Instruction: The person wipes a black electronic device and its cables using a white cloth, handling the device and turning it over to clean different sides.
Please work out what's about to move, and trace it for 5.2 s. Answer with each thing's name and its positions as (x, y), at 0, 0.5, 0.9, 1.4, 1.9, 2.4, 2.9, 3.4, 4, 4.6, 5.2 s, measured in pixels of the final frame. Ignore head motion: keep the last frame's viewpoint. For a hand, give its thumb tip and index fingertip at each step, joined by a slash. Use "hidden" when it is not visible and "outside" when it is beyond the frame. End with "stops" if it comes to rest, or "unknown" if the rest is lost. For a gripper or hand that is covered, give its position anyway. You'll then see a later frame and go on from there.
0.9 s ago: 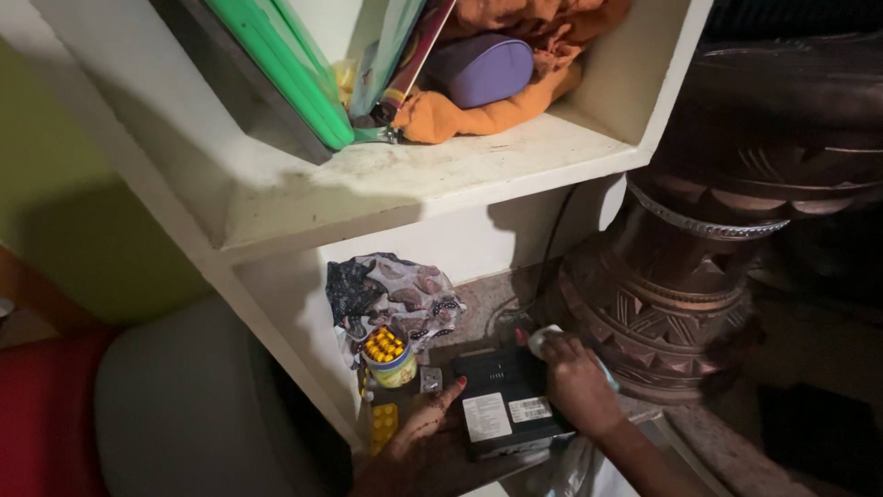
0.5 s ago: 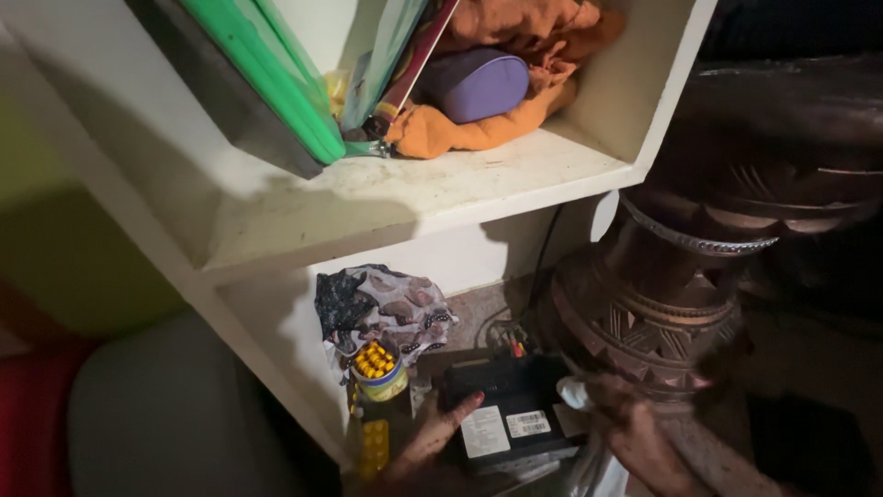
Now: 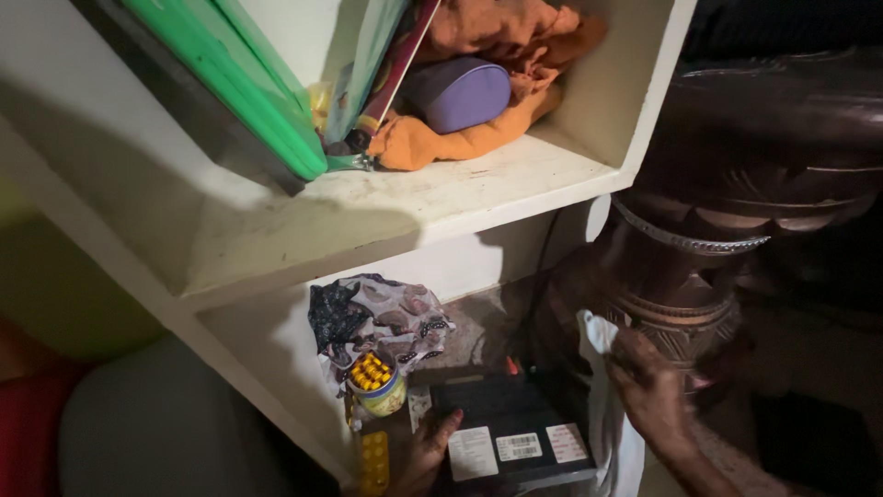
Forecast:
white cloth: (611, 407) (589, 375) (586, 390) (605, 455) (601, 465) (600, 452) (599, 441) (604, 468) (574, 443) (569, 446) (560, 450)
left hand: (455, 414)/(451, 404) (463, 409)/(427, 417) (452, 395)/(451, 387) (486, 439)/(469, 410) (486, 435)/(468, 400) (485, 436)/(466, 394) (486, 437)/(465, 388) (488, 438)/(466, 382) (488, 440)/(465, 375) (503, 467)/(482, 377) (531, 487)/(514, 383)
right hand: (609, 362)/(607, 337) (537, 234)/(532, 229) (530, 281)/(532, 276) (507, 361)/(514, 345) (495, 377)/(468, 373) (516, 369)/(506, 355) (547, 363)/(534, 359) (545, 393)/(534, 386) (580, 457)/(551, 430) (590, 476)/(564, 458) (587, 472)/(565, 447)

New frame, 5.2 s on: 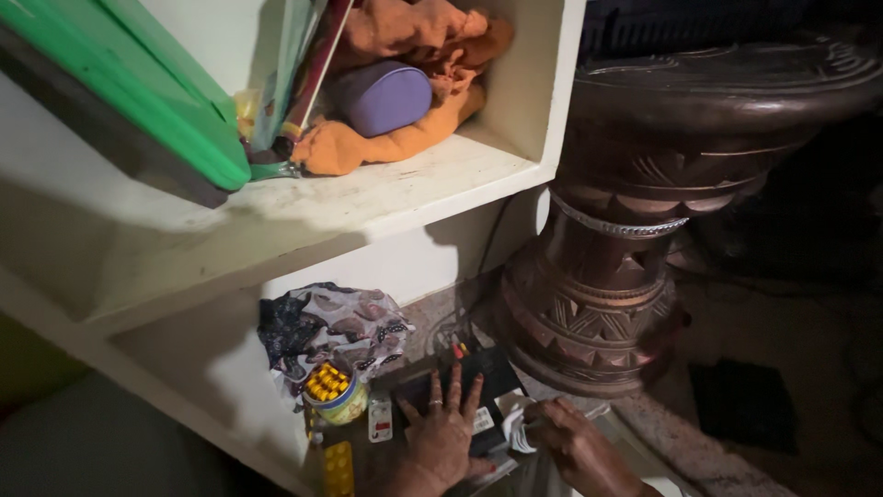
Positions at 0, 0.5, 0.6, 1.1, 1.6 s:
white cloth: (524, 436) (550, 416) (539, 419) (513, 428) (755, 465)
left hand: (497, 474)/(476, 376) (492, 460)/(471, 366) (485, 458)/(467, 369) (460, 462)/(446, 370) (652, 436)/(668, 414)
right hand: (550, 454)/(529, 433) (554, 389)/(543, 365) (527, 370)/(524, 340) (539, 443)/(518, 408) (782, 466)/(784, 437)

